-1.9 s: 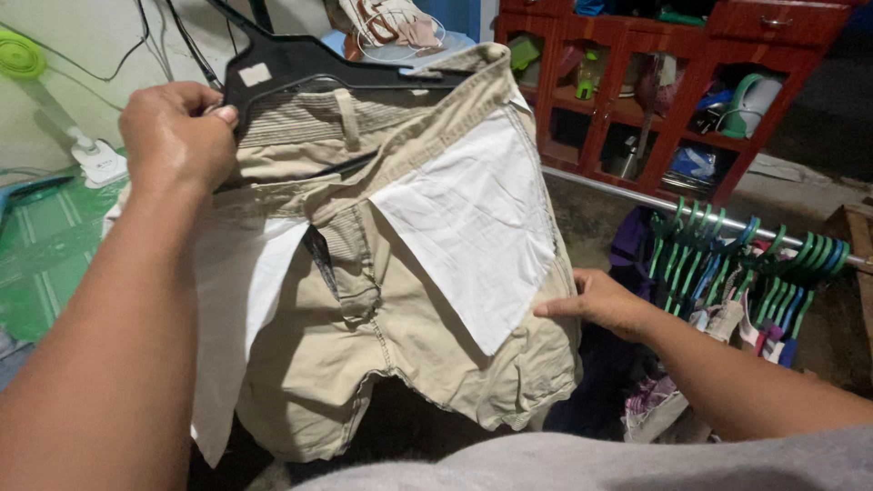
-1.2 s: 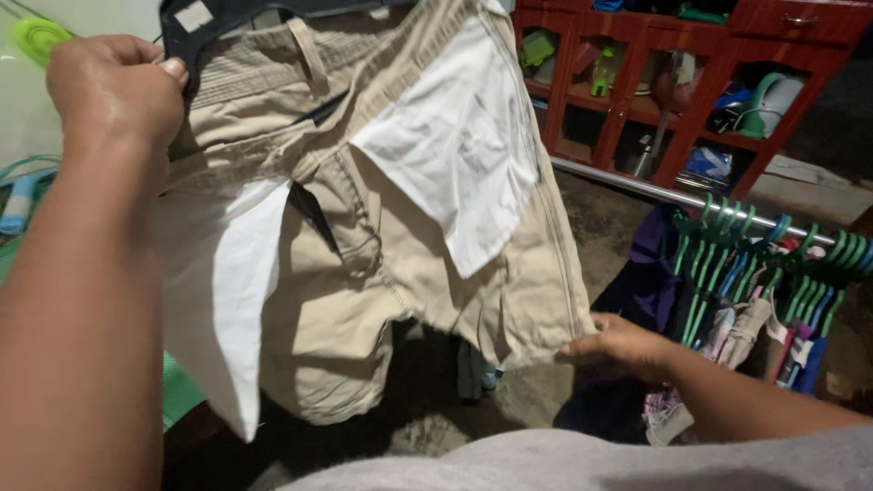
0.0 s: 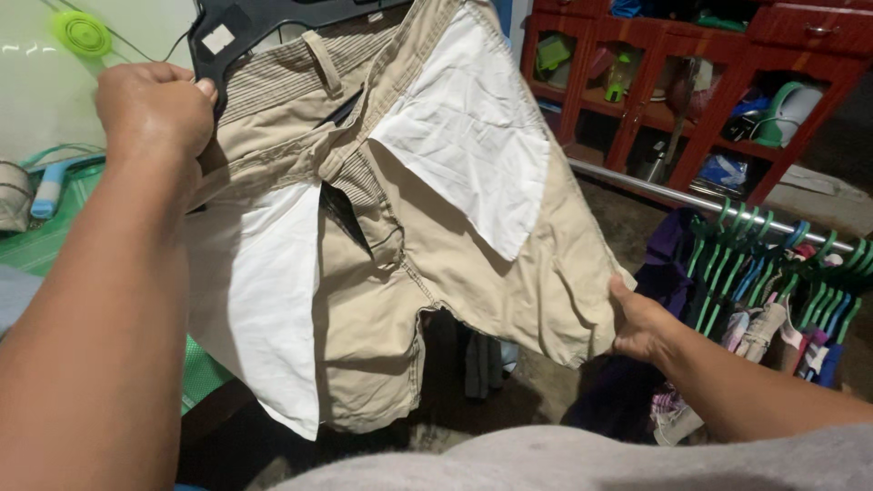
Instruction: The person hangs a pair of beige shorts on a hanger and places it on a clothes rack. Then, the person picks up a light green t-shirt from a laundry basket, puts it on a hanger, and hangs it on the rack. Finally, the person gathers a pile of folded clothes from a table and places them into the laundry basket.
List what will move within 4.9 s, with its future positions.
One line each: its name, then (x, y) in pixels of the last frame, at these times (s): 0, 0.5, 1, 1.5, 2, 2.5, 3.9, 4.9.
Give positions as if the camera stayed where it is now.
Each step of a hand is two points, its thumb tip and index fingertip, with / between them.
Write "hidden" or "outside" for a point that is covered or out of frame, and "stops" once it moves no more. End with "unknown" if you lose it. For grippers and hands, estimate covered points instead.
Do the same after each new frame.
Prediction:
beige shorts: (389, 225) (394, 222) (391, 232) (384, 232) (389, 220) (402, 235) (452, 278) (493, 232)
black plastic hanger: (248, 20) (259, 15) (260, 29) (242, 30) (229, 25) (327, 38) (452, 104) (559, 5)
left hand: (211, 87)/(201, 85) (220, 78)/(214, 82) (220, 99)/(204, 96) (204, 99)/(191, 96) (196, 92)/(180, 87) (282, 101)/(273, 94) (310, 171)/(285, 113) (333, 328)/(346, 302)
right hand: (613, 280)/(591, 294) (591, 316)/(589, 315) (624, 304)/(612, 315) (604, 308)/(608, 309) (612, 283)/(605, 274) (589, 255)/(636, 222) (508, 153)/(504, 129) (601, 69)/(607, 42)

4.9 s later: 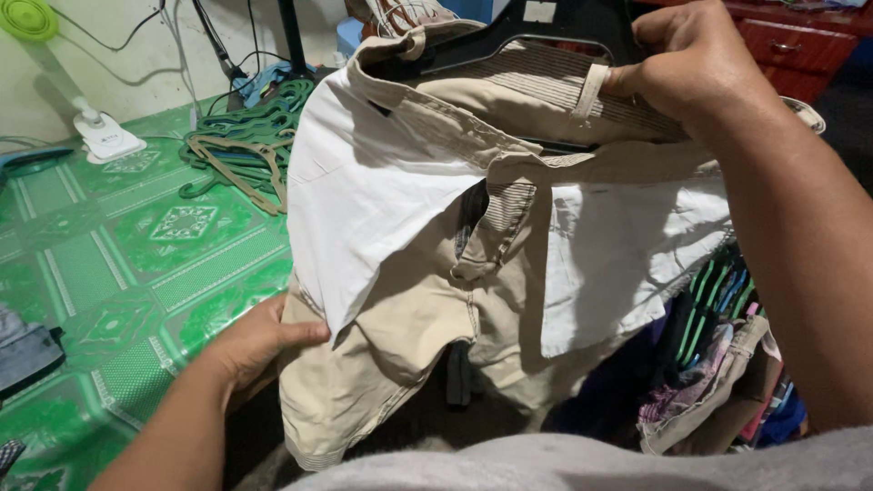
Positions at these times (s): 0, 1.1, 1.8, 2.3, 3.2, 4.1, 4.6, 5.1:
beige shorts: (491, 239) (473, 202) (456, 211) (459, 215) (465, 240) (473, 238) (477, 218) (493, 217)
black plastic hanger: (562, 16) (605, 8) (566, 10) (561, 17) (595, 23) (597, 37) (618, 22) (632, 23)
left hand: (325, 335)/(337, 308) (240, 312)/(251, 308) (239, 314)/(254, 308) (269, 321)/(278, 346) (174, 309)/(196, 296) (169, 296)/(190, 287) (192, 294)/(217, 273) (233, 293)/(231, 279)
right hand: (602, 81)/(607, 55) (615, 66)/(620, 53) (590, 73)/(598, 54) (584, 82)/(591, 63) (624, 92)/(631, 76) (620, 110)/(626, 92) (637, 96)/(638, 80) (649, 97)/(654, 79)

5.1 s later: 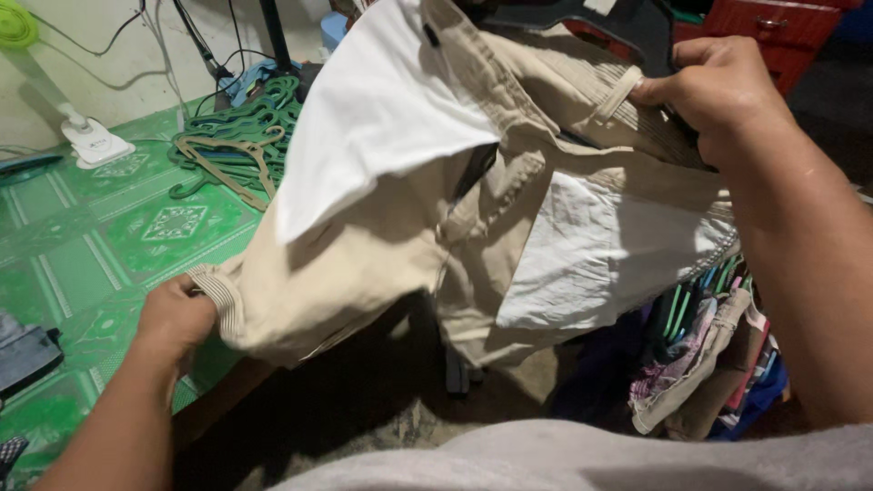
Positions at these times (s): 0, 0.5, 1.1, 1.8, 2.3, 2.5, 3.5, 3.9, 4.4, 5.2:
beige shorts: (484, 211) (492, 203) (504, 178) (493, 218) (488, 240) (492, 250) (438, 288) (405, 272) (386, 278) (377, 284)
black plastic hanger: (617, 14) (597, 33) outside (590, 7) (545, 23) (541, 37) (438, 105) (404, 121) (380, 123) (381, 99)
left hand: (228, 293)/(226, 279) (291, 225)/(280, 205) (335, 244)/(334, 236) (283, 263)/(252, 251) (320, 193)/(311, 148) (340, 207)/(314, 151) (332, 200)/(324, 173) (318, 182)/(312, 167) (318, 163)/(315, 145) (311, 130)/(309, 122)
right hand: (635, 87)/(641, 70) (609, 108)/(619, 90) (637, 84)/(636, 72) (621, 87)/(619, 67) (588, 95)/(587, 67) (590, 106)/(583, 88) (494, 149)/(487, 129) (456, 162)/(450, 146) (437, 167)/(432, 141) (542, 181)/(537, 152)

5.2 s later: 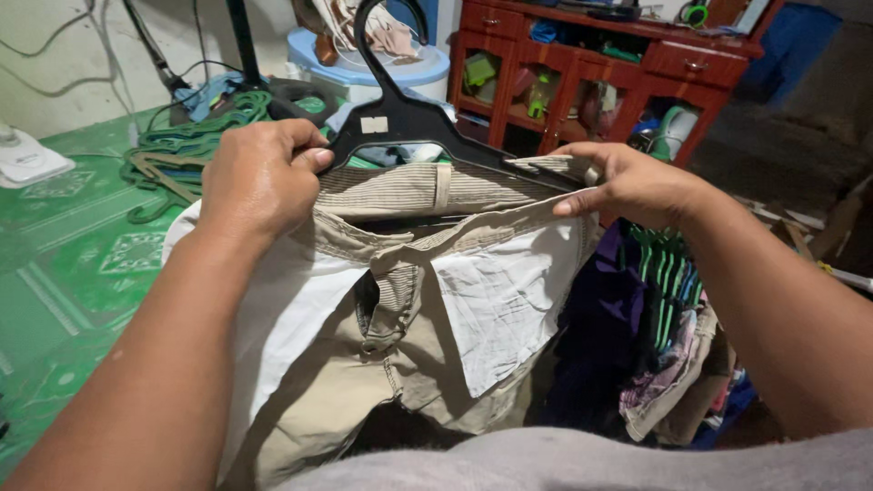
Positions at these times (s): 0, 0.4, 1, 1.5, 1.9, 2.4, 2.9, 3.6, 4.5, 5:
beige shorts: (396, 314) (421, 326) (440, 321) (469, 321) (465, 313) (460, 296) (464, 289) (460, 294) (452, 298) (453, 297)
black plastic hanger: (398, 123) (438, 157) (501, 188) (529, 197) (524, 193) (508, 180) (504, 182) (499, 190) (496, 196) (488, 199)
left hand: (326, 154)/(322, 146) (375, 190)/(372, 181) (445, 219)/(440, 215) (476, 231)/(473, 223) (473, 232)/(470, 225) (474, 219)/(468, 214) (479, 216)/(470, 213) (480, 225)/(470, 222) (472, 235)/(462, 230) (465, 250)/(455, 242)
right hand: (557, 205)/(546, 176) (574, 196)/(567, 196) (609, 191)/(602, 190) (633, 203)/(629, 188) (643, 207)/(637, 188) (633, 208)/(631, 190) (634, 225)/(634, 208) (638, 247)/(640, 221) (637, 253)/(642, 217) (635, 256)/(644, 215)

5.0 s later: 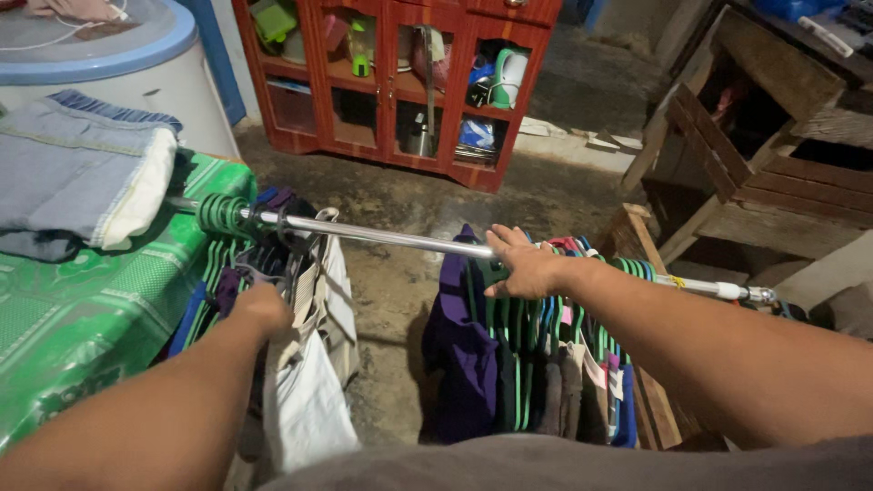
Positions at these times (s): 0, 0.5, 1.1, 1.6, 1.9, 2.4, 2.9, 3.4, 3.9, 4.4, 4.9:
beige shorts: (311, 348) (308, 369) stops
left hand: (288, 321)/(273, 310) (273, 339)/(266, 334) (272, 309)/(234, 254) (274, 319)/(232, 235) (270, 338)/(224, 251) (263, 384)/(205, 294) (217, 455)/(139, 367) outside outside outside outside
right hand: (489, 297)/(490, 233) (487, 299)/(487, 228) (484, 298)/(472, 231) (475, 302)/(456, 231) (476, 311)/(457, 238) (471, 333)/(445, 254) (436, 369)/(405, 285) (338, 470)/(293, 373) outside outside outside

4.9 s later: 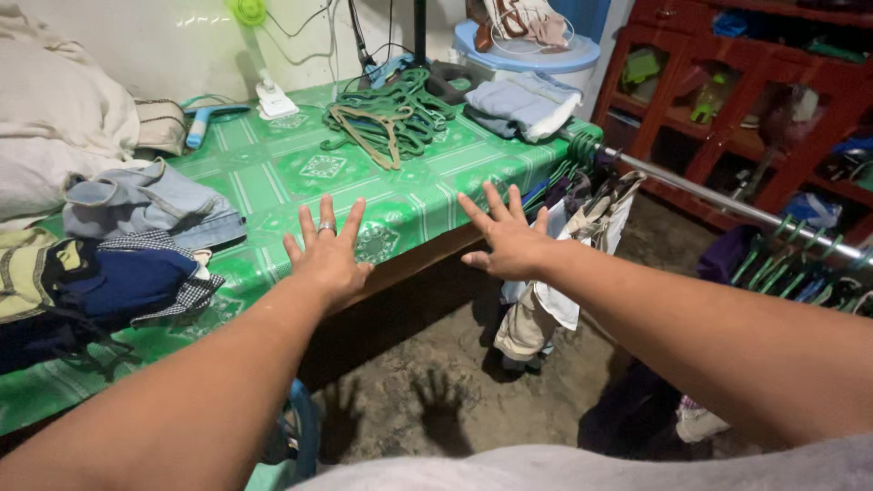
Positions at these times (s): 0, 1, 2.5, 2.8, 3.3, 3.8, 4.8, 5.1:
light green t-shirt: (273, 476) (273, 476) (273, 476) (273, 476) (273, 476) outside outside outside
left hand: (369, 273)/(360, 199) (365, 315)/(339, 243) (159, 408)/(132, 340) (161, 419)/(143, 354) (155, 474)/(149, 427) (180, 470)/(180, 460) (196, 443)/(193, 447) (185, 373)/(193, 383)
right hand: (465, 265)/(460, 197) (451, 284)/(430, 216) (251, 338)/(224, 271) (249, 343)/(225, 275) (242, 351)/(220, 286) (248, 341)/(227, 276) (231, 341)/(208, 277) (212, 357)/(186, 288)

